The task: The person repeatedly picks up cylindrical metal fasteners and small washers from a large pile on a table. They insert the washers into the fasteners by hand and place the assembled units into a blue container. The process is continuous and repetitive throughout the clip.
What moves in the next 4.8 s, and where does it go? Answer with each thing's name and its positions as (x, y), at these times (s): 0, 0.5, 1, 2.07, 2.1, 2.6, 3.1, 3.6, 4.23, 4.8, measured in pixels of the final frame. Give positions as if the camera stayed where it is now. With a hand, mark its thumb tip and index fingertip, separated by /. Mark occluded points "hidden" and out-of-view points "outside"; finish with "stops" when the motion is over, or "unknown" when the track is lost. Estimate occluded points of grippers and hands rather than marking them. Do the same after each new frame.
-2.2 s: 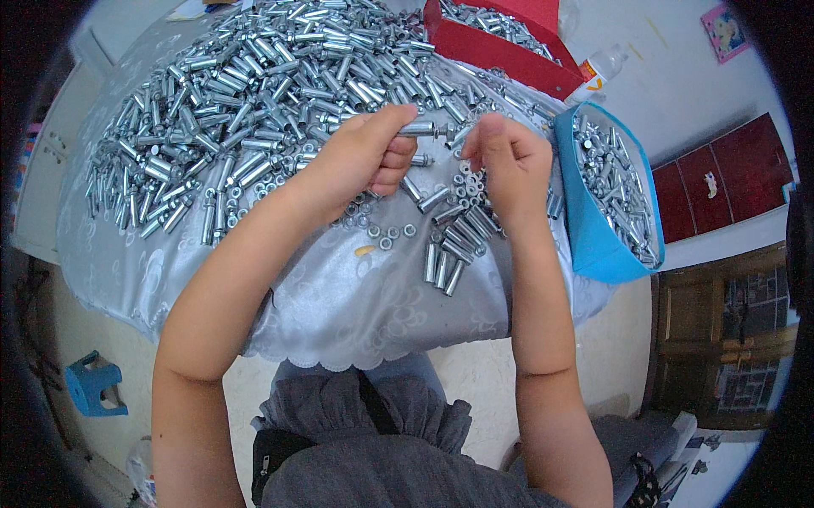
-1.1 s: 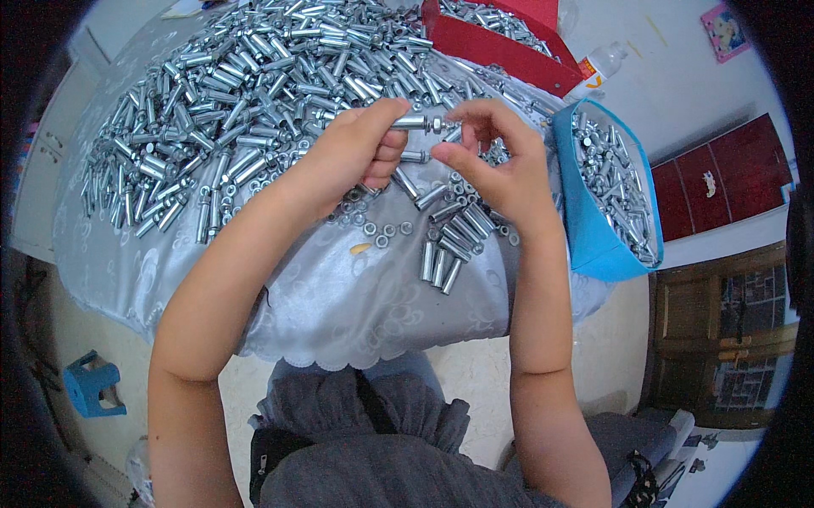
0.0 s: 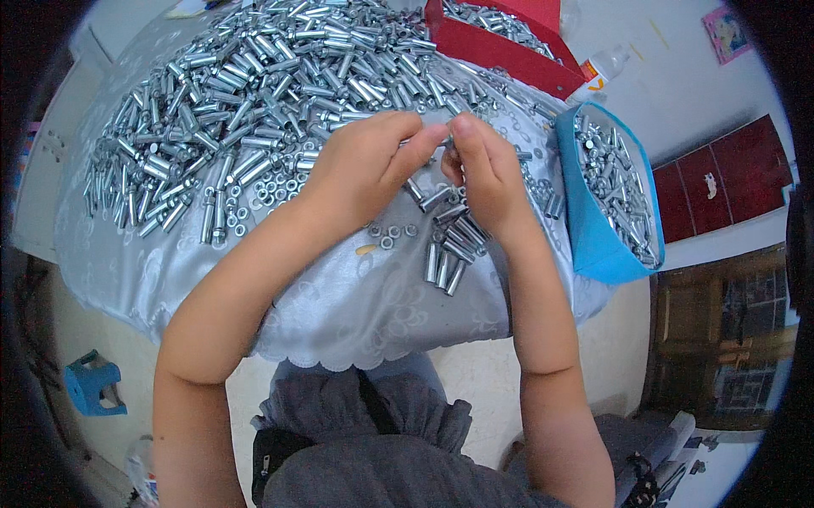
steel sleeve anchor bolt with nut: (432, 131) (431, 194) hidden hidden hidden hidden hidden hidden hidden hidden
steel anchor sleeve: hidden (461, 135) (460, 135) (458, 143) (458, 143) (460, 141) (464, 107) (460, 109) (458, 114) (422, 147)
threaded steel bolt: hidden hidden hidden hidden hidden hidden (366, 61) (423, 117) (429, 124) (406, 148)
left hand: (438, 139)/(412, 150) (441, 194)/(435, 176) (281, 48)/(266, 25) (264, 114)/(283, 104) (263, 115)/(283, 104) (268, 120)/(284, 104) (364, 74)/(372, 62) (424, 125)/(420, 131) (423, 119)/(418, 140) (423, 105)/(422, 150)
right hand: (451, 126)/(446, 153) (559, 98)/(510, 125) (469, 138)/(469, 128) (456, 158)/(456, 136) (456, 158)/(456, 136) (455, 148)/(458, 133) (470, 107)/(476, 88) (467, 115)/(483, 95) (464, 119)/(476, 99) (411, 159)/(418, 137)

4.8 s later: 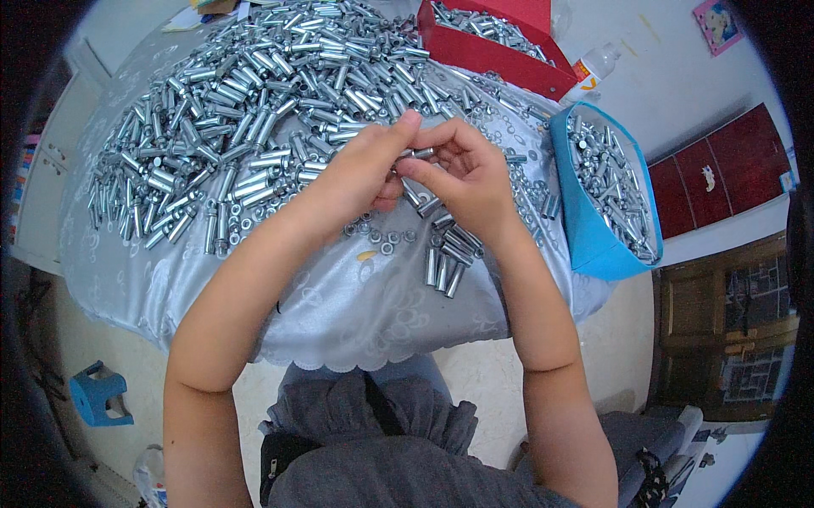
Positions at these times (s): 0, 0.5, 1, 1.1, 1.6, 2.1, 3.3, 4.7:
steel anchor sleeve: (417, 155) hidden hidden hidden hidden hidden (396, 164) hidden
small flat washer: hidden hidden hidden hidden (446, 147) (431, 135) (415, 164) hidden
left hand: (417, 115)/(418, 158) (424, 129)/(422, 155) (395, 102)/(403, 125) (398, 103)/(405, 128) (406, 115)/(415, 139) (410, 123)/(414, 141) (414, 141)/(399, 158) (410, 120)/(410, 148)
right hand: (408, 167)/(414, 146) (425, 152)/(427, 142) (454, 149)/(454, 139) (451, 152)/(452, 143) (449, 152)/(454, 144) (436, 136)/(437, 125) (424, 166)/(422, 150) (462, 148)/(463, 138)

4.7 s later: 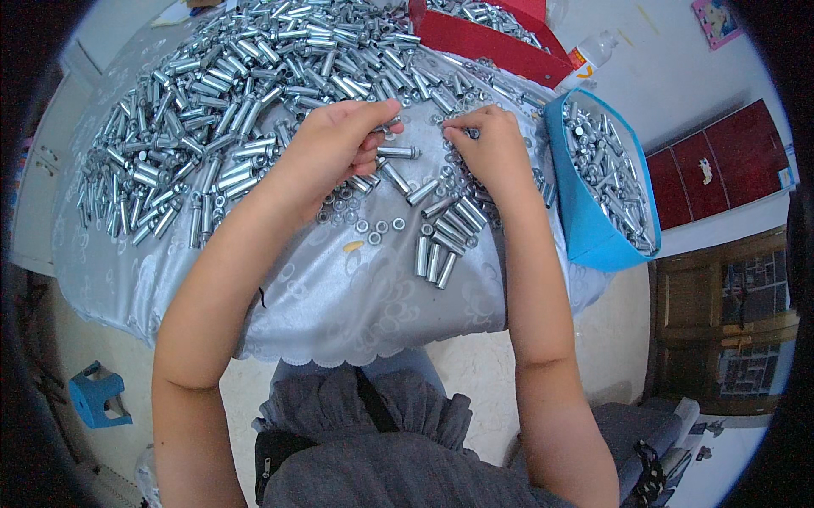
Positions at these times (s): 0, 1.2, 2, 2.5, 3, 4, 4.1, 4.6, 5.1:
threaded steel bolt: (385, 127) (400, 133) hidden hidden (400, 136) (394, 129) (392, 133) (386, 144) (387, 145)
steel hex nut: (398, 224) (398, 224) (398, 224) (398, 226) (411, 132) (406, 129) (403, 132) (398, 144) (400, 145)
small lock washer: (444, 126) (409, 128) hidden hidden hidden hidden hidden hidden hidden
left hand: (397, 104)/(398, 134) (402, 116)/(399, 140) (383, 98)/(389, 114) (379, 97)/(384, 112) (402, 119)/(392, 140) (387, 99)/(393, 121) (386, 101)/(393, 125) (378, 114)/(386, 138) (376, 113)/(386, 135)
right hand: (453, 135)/(455, 125) (417, 128)/(414, 120) (408, 211)/(403, 180) (409, 233)/(406, 211) (415, 148)/(424, 125) (405, 149)/(412, 140) (403, 142)/(410, 131) (400, 155)/(402, 134) (406, 143)/(412, 146)

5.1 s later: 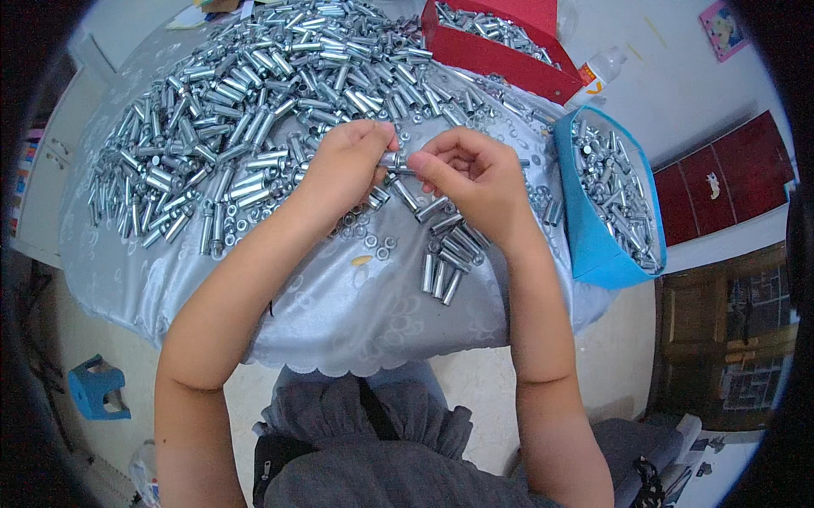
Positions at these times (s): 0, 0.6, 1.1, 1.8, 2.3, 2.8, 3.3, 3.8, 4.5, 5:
steel anchor sleeve: (387, 160) (388, 161) (390, 162) (392, 160) (395, 162) (398, 167) (397, 166) (401, 167) (416, 164) hidden
threaded steel bolt: (397, 161) (394, 161) (399, 163) (401, 161) (403, 161) (405, 167) (404, 167) (406, 167) (422, 164) hidden
left hand: (387, 130)/(396, 151) (387, 130)/(394, 152) (394, 129)/(399, 151) (394, 127)/(400, 152) (395, 126)/(401, 155) (400, 133)/(407, 161) (400, 129)/(407, 159) (402, 135)/(407, 159) (423, 172)/(418, 150) (315, 61)/(292, 17)
right hand: (416, 161)/(422, 163) (409, 173)/(414, 163) (410, 183)/(417, 157) (415, 173)/(427, 148) (410, 187)/(423, 171) (409, 188)/(419, 184) (402, 184)/(413, 172) (409, 180)/(418, 170) (438, 132)/(437, 184) (517, 114)/(520, 134)

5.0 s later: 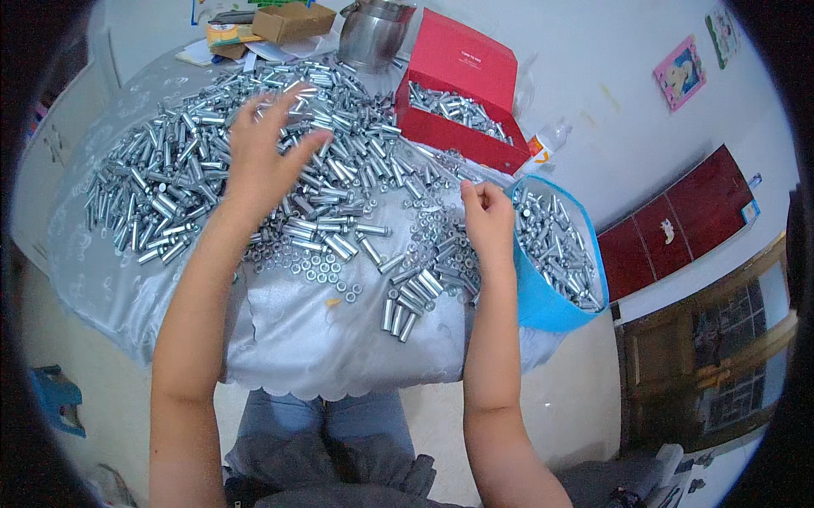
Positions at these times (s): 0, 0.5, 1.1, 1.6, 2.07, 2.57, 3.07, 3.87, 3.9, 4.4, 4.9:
threaded steel bolt: hidden hidden hidden (453, 194) (373, 201) (373, 197) (371, 198) (378, 204) (379, 205) (385, 200) (390, 199)
left hand: (311, 132)/(298, 91) (268, 177)/(283, 168) (271, 174)/(277, 165) (335, 156)/(338, 154) (354, 183)/(355, 182) (353, 184)/(355, 181) (353, 183)/(357, 180) (364, 198)/(368, 187) (365, 201)/(369, 189) (378, 203)/(380, 203) (385, 197)/(370, 227)
right hand: (466, 185)/(469, 202) (470, 232)/(464, 224) (474, 232)/(466, 217) (449, 203)/(451, 193) (391, 220)/(387, 208) (391, 219)/(388, 209) (392, 219)/(388, 207) (390, 221)/(391, 210) (390, 221)/(391, 210) (390, 212)/(394, 200) (394, 212)/(396, 196)

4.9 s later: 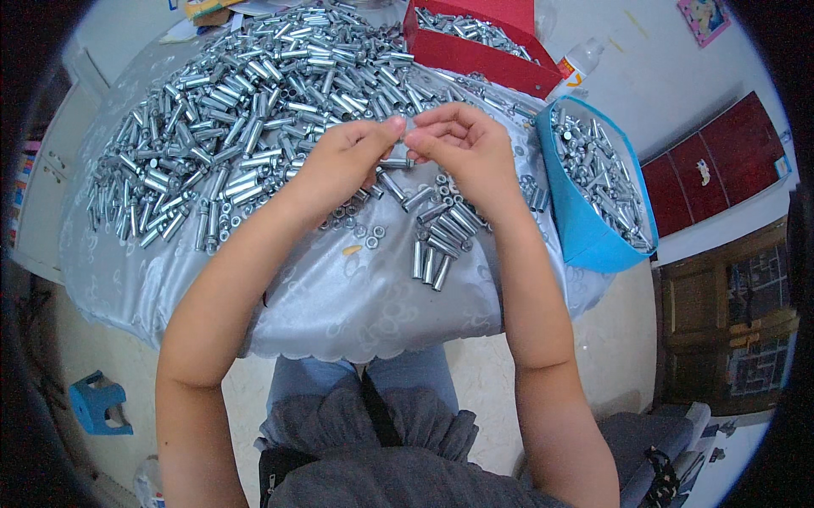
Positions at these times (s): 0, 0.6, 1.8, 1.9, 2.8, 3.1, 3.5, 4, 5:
threaded steel bolt: (408, 124) (396, 133) (393, 143) (393, 140) hidden hidden hidden (395, 137) hidden
small flat washer: hidden (435, 140) (401, 141) (400, 136) hidden hidden hidden hidden hidden
small lock washer: hidden hidden hidden hidden hidden hidden (427, 129) (404, 133) hidden
left hand: (402, 121)/(389, 159) (394, 117)/(397, 152) (389, 132)/(390, 154) (390, 132)/(389, 154) (406, 140)/(407, 153) (407, 142)/(410, 150) (409, 146)/(413, 149) (384, 129)/(396, 147) (395, 131)/(397, 151)
right hand: (415, 139)/(416, 121) (441, 150)/(447, 140) (410, 141)/(406, 134) (407, 140)/(403, 136) (430, 126)/(426, 119) (439, 136)/(440, 124) (433, 135)/(436, 126) (411, 139)/(409, 131) (427, 143)/(426, 138)

